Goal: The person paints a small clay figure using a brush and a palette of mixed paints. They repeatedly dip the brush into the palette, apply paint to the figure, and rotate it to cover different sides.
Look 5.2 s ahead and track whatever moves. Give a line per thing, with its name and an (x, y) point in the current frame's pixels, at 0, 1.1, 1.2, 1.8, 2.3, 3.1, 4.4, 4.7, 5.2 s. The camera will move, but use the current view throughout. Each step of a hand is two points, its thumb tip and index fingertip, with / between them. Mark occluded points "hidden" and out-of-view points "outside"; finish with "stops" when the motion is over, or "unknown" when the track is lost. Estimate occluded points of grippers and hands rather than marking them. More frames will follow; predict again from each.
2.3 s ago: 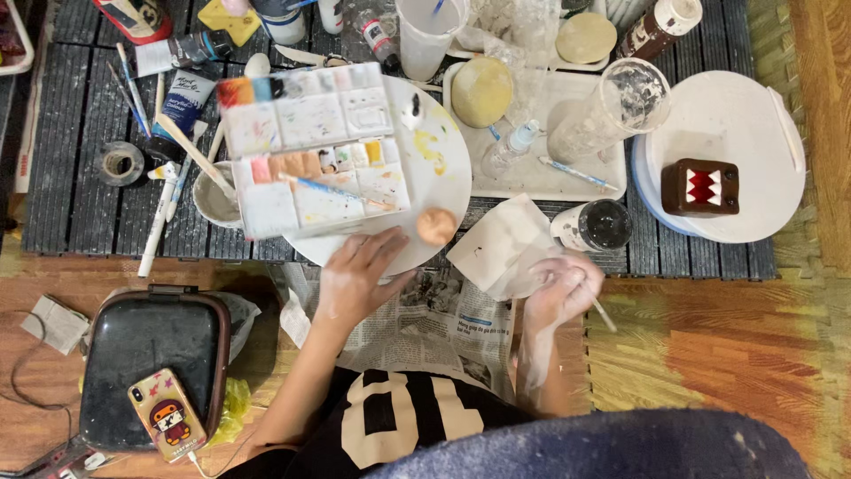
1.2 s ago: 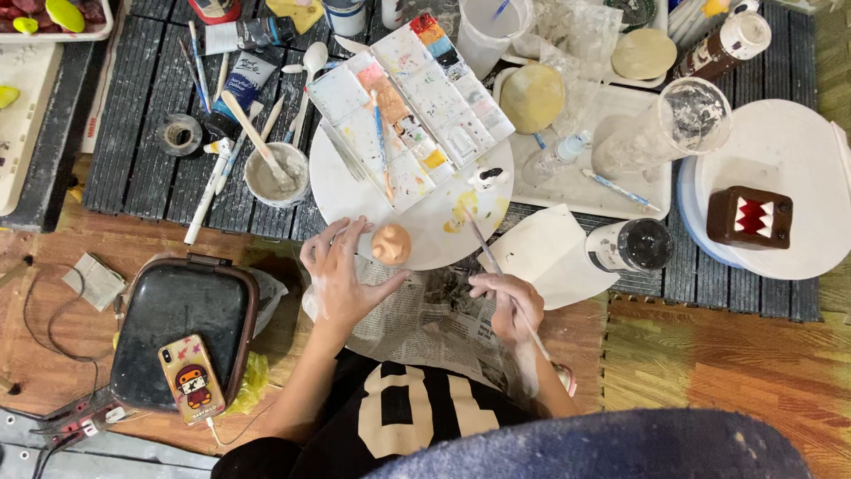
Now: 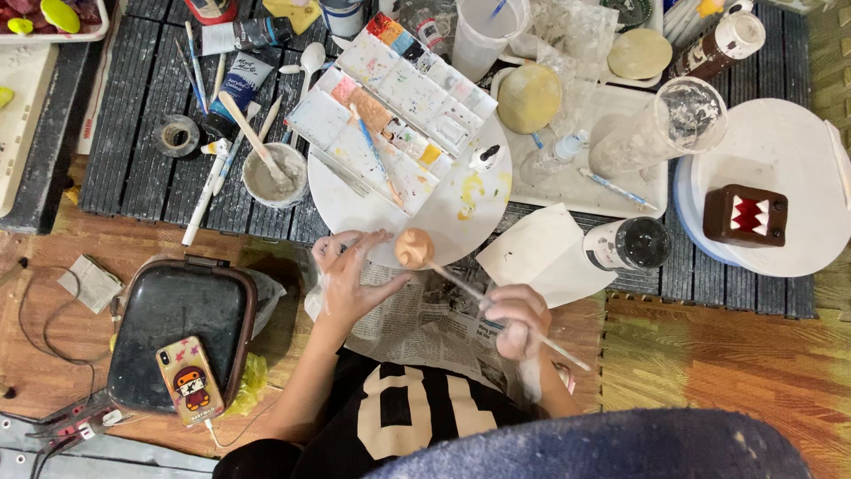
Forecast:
small peach clay figure: (414, 249) (414, 249) (414, 249) (414, 249) (414, 249) (414, 249) (429, 240) (444, 241) (505, 211)
thin grey paintbrush: (505, 315) (486, 245) (485, 245) (479, 203) (430, 135) (418, 138) hidden hidden hidden
left hand: (408, 275)/(381, 235) (416, 280)/(388, 211) (412, 278)/(390, 210) (419, 271)/(406, 209) (418, 274)/(403, 212) (419, 275)/(399, 203) (426, 279)/(393, 207) (434, 287)/(398, 209) (451, 268)/(441, 221)
right hand: (514, 327)/(487, 312) (516, 256)/(498, 251) (515, 256)/(497, 250) (517, 223)/(502, 208) (444, 179)/(439, 157) (449, 189)/(429, 165) (421, 258)/(450, 205) (432, 262)/(472, 203) (489, 227)/(547, 187)

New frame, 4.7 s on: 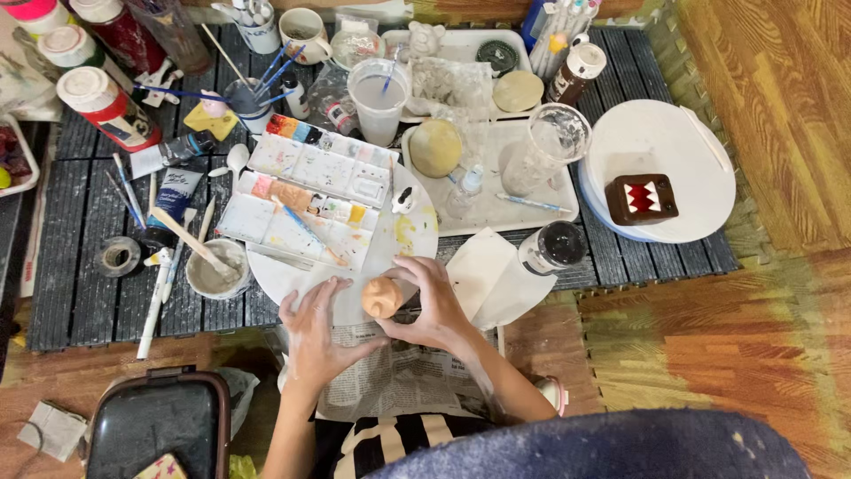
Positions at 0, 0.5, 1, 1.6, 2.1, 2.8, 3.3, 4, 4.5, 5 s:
small peach clay figure: (382, 297) (436, 256) (422, 234) (414, 216) stops
blue-handled paintbrush: (306, 229) (306, 229) (306, 229) (306, 229) (306, 229) (306, 229) (306, 229) (306, 229) (301, 260) (300, 258)
left hand: (388, 343)/(334, 280) (398, 320)/(375, 279) (386, 327)/(371, 297) (375, 320)/(375, 315) (425, 317)/(422, 279) (332, 297)/(318, 282) (303, 319)/(293, 307) (296, 315)/(290, 297) (297, 318)/(291, 301) (295, 312)/(293, 304)
right hand: (380, 320)/(398, 257) (425, 274)/(464, 226) (413, 262)/(457, 213) (455, 272)/(447, 262) (419, 272)/(397, 290) (427, 252)/(422, 243) (380, 290)/(378, 278) (330, 264)/(336, 253) (329, 268)/(333, 258) (369, 258)/(361, 255)

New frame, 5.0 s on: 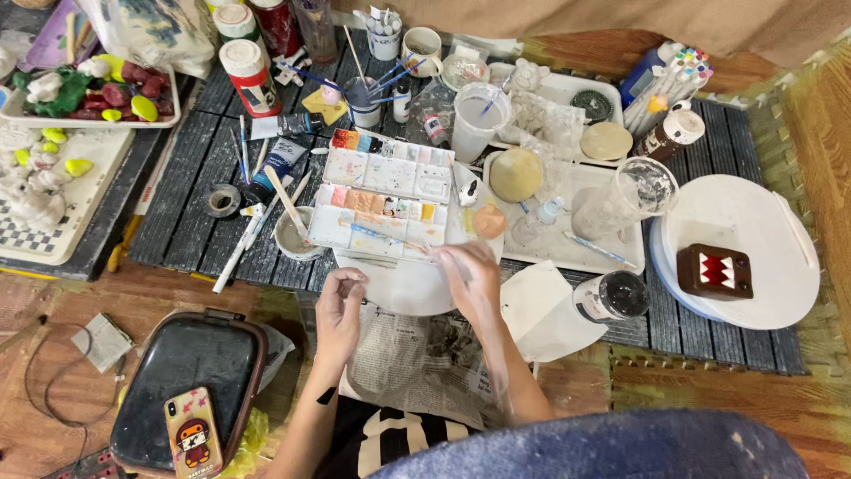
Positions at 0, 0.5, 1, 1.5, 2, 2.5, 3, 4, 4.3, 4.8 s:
left hand: (361, 286)/(361, 278) (397, 302)/(410, 293) (385, 264)/(391, 259) (329, 196)/(321, 191) (330, 169)/(326, 161) (341, 156)/(339, 155) (331, 154)/(328, 156) (332, 159)/(334, 158) stops
right hand: (443, 255)/(437, 249) (482, 265)/(479, 252) (508, 242)/(502, 227) (536, 218)/(543, 203) (540, 228)/(545, 220) (546, 231)/(550, 226) (535, 234)/(539, 228) (509, 225)/(514, 215) stops

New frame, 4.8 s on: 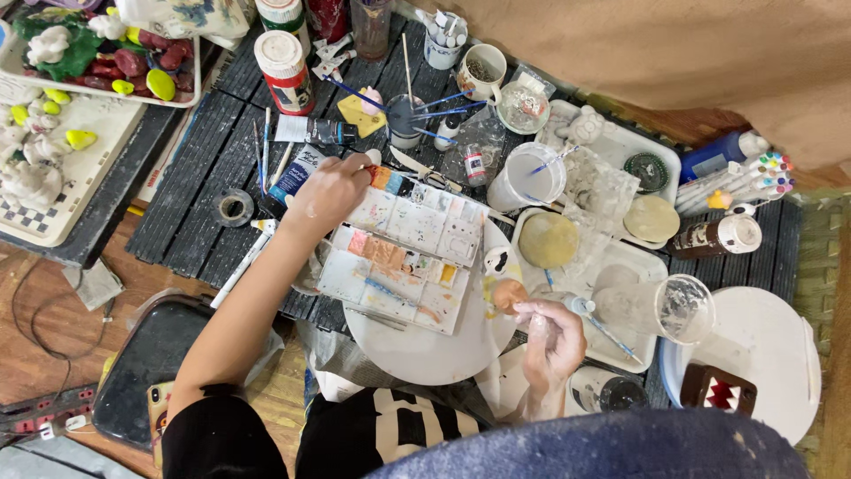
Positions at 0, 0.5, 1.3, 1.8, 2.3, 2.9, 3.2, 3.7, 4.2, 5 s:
thin grey paintbrush: hidden hidden hidden hidden hidden (469, 295) (472, 294) (479, 290) (430, 263) (422, 299)
left hand: (361, 187)/(362, 181) (362, 190)/(359, 176) (364, 186)/(355, 185) (367, 186)/(359, 170) (361, 181)/(357, 178) (368, 196)/(356, 170) (368, 218)/(353, 189) (387, 287)/(380, 261) (436, 297)/(439, 293) (421, 308)/(428, 311)
right hand: (536, 315)/(540, 307) (528, 314)/(535, 305) (530, 316)/(536, 306) (454, 342)/(452, 332) (397, 331)/(398, 321) (467, 314)/(483, 307) (468, 321)/(478, 308) (477, 343)/(495, 317) (440, 323)/(450, 304) (413, 346)/(419, 338)

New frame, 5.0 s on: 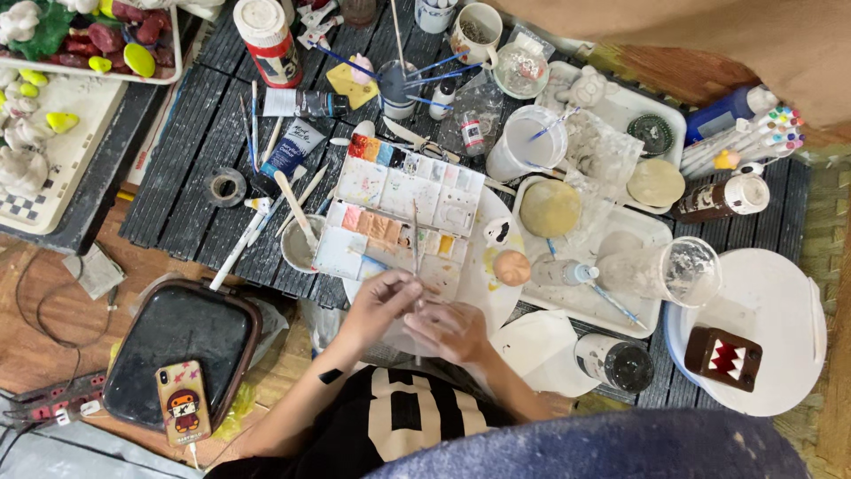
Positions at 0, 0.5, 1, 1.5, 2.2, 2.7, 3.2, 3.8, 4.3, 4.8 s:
thin grey paintbrush: (418, 277) (471, 273) (438, 283) (433, 290) (424, 288) (426, 286) (426, 278) (407, 219) (440, 222) (469, 266)
left hand: (417, 286)/(424, 289) (384, 274)/(377, 272) (358, 269)/(354, 261) (357, 269)/(352, 260) (358, 268)/(349, 256) (361, 270)/(351, 249) (361, 268)/(349, 249) (359, 270)/(348, 247) (352, 266)/(346, 249) (352, 263)/(347, 249)
right hand: (411, 325)/(415, 317) (487, 295)/(487, 288) (447, 291)/(453, 288) (433, 304)/(441, 299) (433, 311)/(426, 305) (439, 305)/(428, 288) (433, 291)/(423, 285) (393, 211)/(397, 225) (465, 236)/(460, 232) (445, 258)/(451, 254)

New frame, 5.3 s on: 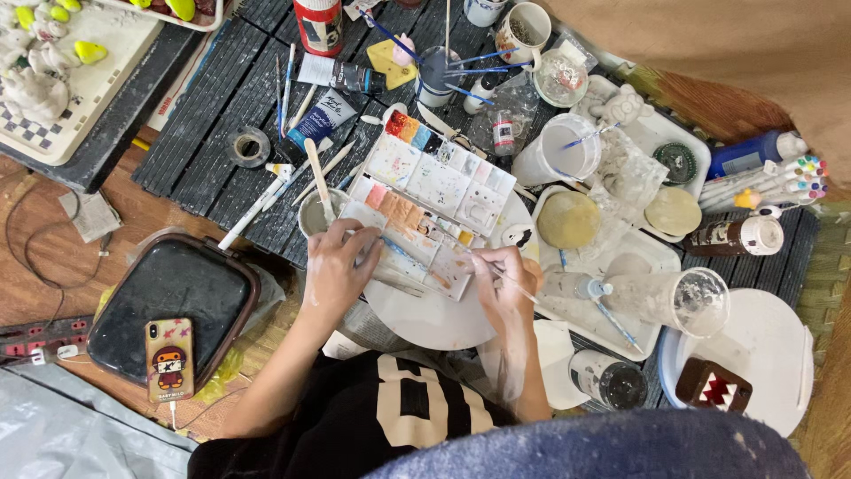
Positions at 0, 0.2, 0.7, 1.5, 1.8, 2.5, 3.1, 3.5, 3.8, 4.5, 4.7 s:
white paint palette: (425, 205) (425, 205) (425, 205) (425, 221) stops
thin grey paintbrush: (489, 266) (490, 263) (497, 282) (517, 264) (513, 279) (535, 162) (465, 85) (453, 117) stops
blue-handled paintbrush: (414, 262) (414, 262) (414, 262) (414, 262) (414, 262) (414, 262) (414, 262) (414, 262) (411, 273) (477, 253) (481, 251)
left hand: (378, 247)/(377, 234) (379, 247)/(376, 234) (378, 247)/(375, 234) (392, 248)/(391, 242) (428, 265)/(430, 257) (367, 264)/(367, 252) (314, 257)/(311, 246) (337, 255)/(335, 242) (345, 256)/(342, 239) (363, 248)/(355, 232) (357, 241)/(358, 233)
right hand: (475, 258)/(484, 258) (478, 258)/(483, 252) (477, 270)/(481, 261) (560, 284)/(543, 276) (533, 293)/(535, 290) (561, 180)/(550, 173) (468, 75)/(471, 80) (434, 182)/(440, 162) (403, 277)/(413, 264) (475, 268)/(479, 249) (478, 266)/(481, 247)

